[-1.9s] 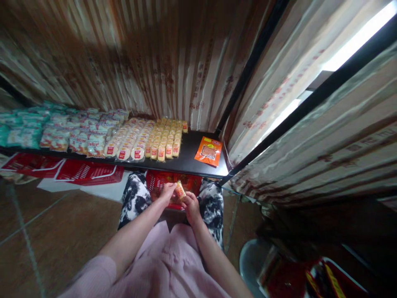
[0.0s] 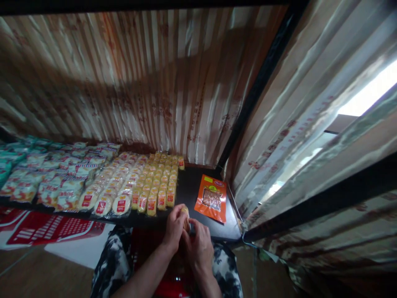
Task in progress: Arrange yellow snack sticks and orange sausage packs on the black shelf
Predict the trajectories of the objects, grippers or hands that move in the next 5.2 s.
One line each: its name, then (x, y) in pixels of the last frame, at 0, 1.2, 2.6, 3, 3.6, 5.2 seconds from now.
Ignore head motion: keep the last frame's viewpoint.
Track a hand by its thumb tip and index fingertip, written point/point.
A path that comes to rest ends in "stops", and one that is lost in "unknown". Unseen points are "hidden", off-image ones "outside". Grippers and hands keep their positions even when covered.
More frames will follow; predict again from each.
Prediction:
yellow wrapped snack stick: (185, 219) (187, 181) (182, 167) stops
left hand: (186, 212)/(185, 206) (190, 188)/(189, 183) unknown
right hand: (185, 229)/(189, 223) (191, 186)/(188, 184) (185, 170)/(184, 167) (184, 170)/(184, 167) (184, 171)/(183, 169) (188, 197)/(183, 195)

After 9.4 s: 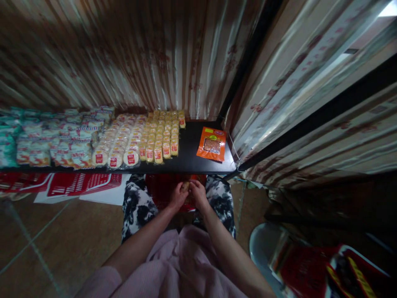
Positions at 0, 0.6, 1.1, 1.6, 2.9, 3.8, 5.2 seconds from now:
yellow wrapped snack stick: (185, 187) (188, 186) (189, 184) (187, 181) (175, 180) (181, 173) (190, 144)
left hand: (187, 192)/(185, 183) (188, 193)/(186, 183) (187, 186)/(188, 183) (183, 184)/(186, 183) (164, 174)/(169, 177) (177, 174)/(177, 171) (189, 150)/(187, 145)
right hand: (190, 183)/(189, 180) (194, 181)/(193, 177) (194, 180)/(191, 178) (193, 179)/(192, 174) (184, 177)/(183, 177) (187, 177)/(188, 180) (191, 150)/(190, 148)

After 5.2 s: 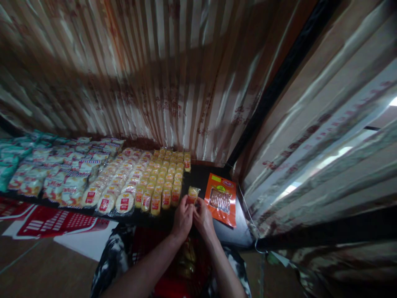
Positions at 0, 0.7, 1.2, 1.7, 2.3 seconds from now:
yellow wrapped snack stick: (192, 196) (192, 181) (191, 175) (189, 170) (188, 169)
left hand: (190, 205)/(189, 195) (192, 189)/(191, 183) (193, 183)/(193, 178) (193, 180)/(194, 175) (194, 178)/(195, 172)
right hand: (193, 205)/(192, 200) (195, 187)/(192, 185) (194, 181)/(192, 179) (192, 177)/(189, 173) (191, 175)/(189, 170)

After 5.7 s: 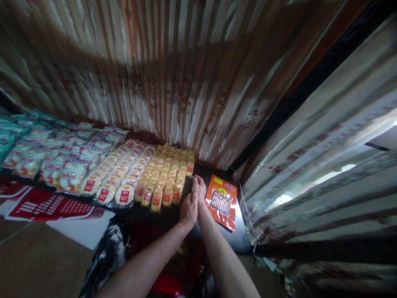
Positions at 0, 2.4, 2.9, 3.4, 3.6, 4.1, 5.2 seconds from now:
yellow wrapped snack stick: hidden hidden hidden (172, 247) (172, 252) (171, 263) (167, 260)

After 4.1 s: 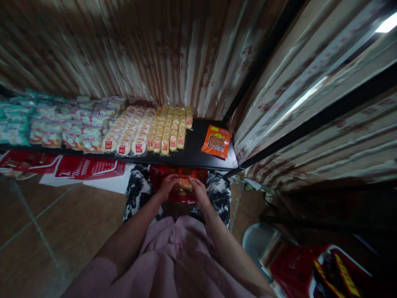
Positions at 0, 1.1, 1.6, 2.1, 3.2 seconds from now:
yellow wrapped snack stick: (184, 182) (181, 177) (180, 184) (180, 183) (193, 171)
left hand: (180, 180)/(179, 178) (184, 181)/(183, 181) (179, 182)/(181, 184) (178, 181)/(180, 182) (187, 171)/(190, 168)
right hand: (190, 179)/(189, 180) (184, 185)/(185, 183) (186, 188)/(185, 184) (187, 187)/(184, 181) (193, 175)/(193, 173)

